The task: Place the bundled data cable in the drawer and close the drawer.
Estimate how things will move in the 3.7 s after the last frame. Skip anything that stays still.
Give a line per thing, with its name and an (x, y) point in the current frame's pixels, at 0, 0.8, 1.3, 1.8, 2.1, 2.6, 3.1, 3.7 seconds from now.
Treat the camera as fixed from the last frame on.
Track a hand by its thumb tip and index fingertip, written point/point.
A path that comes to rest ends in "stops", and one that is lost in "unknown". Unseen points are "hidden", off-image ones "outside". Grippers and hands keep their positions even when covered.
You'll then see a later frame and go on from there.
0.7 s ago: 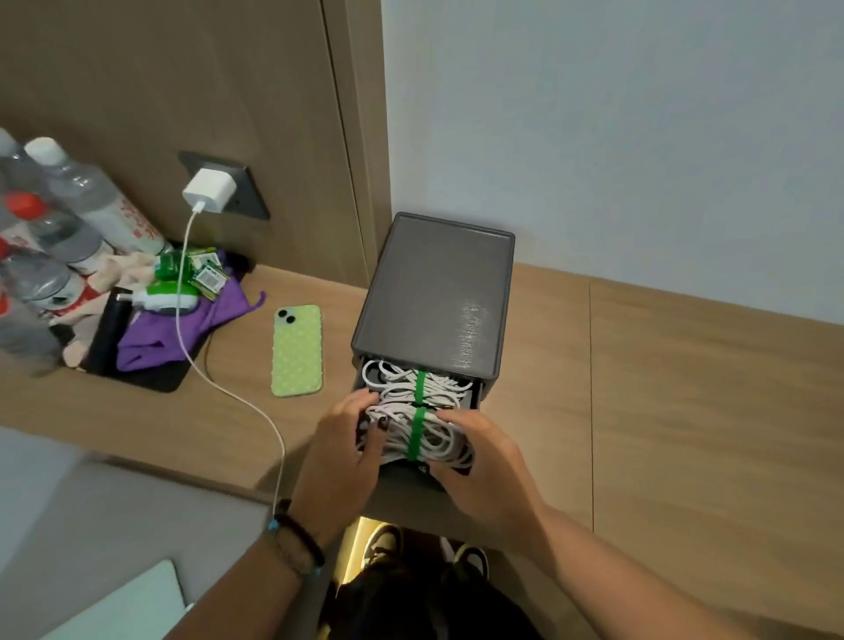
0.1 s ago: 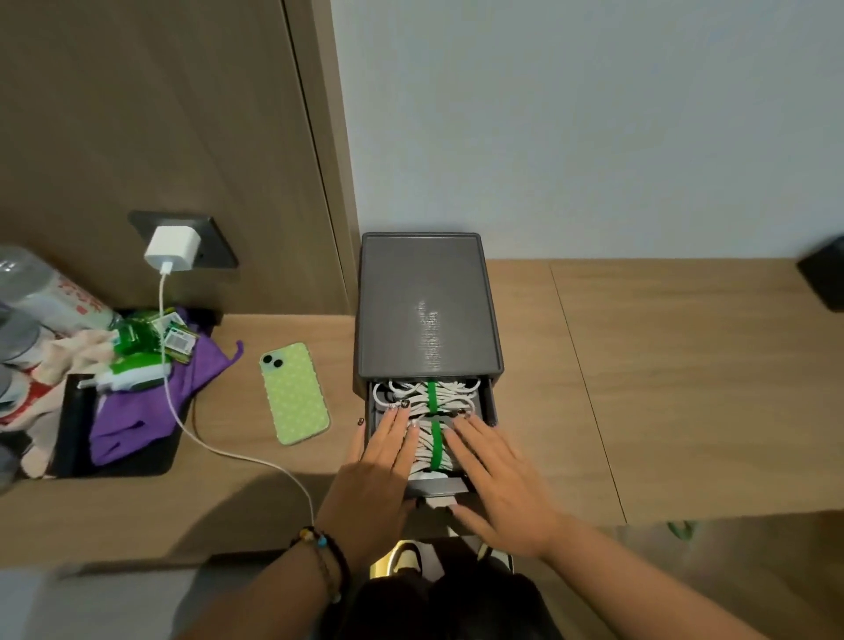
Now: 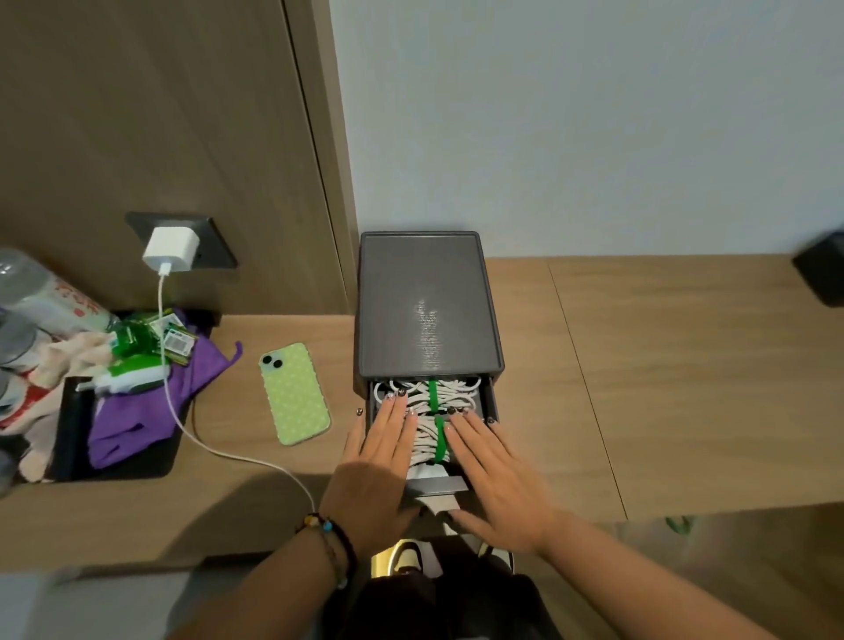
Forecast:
white cable bundle with green tie: (438, 439) (440, 422) (436, 409) (437, 389) (435, 385) (431, 385) (431, 381) hidden
dark gray plastic drawer: (433, 439) (434, 435) (433, 432) (432, 403) (430, 398) (428, 399) (431, 393) (430, 383)
left hand: (417, 511)/(407, 419) (425, 482)/(408, 400) (408, 475)/(414, 424) (405, 428)/(403, 366) (405, 429)/(399, 363) (404, 421)/(405, 395) (408, 403)/(403, 361) (406, 378)/(403, 369)
right hand: (442, 508)/(447, 421) (439, 483)/(449, 399) (458, 471)/(452, 420) (447, 414)/(464, 348) (453, 415)/(453, 356) (454, 405)/(450, 381) (459, 401)/(453, 359) (464, 405)/(458, 373)

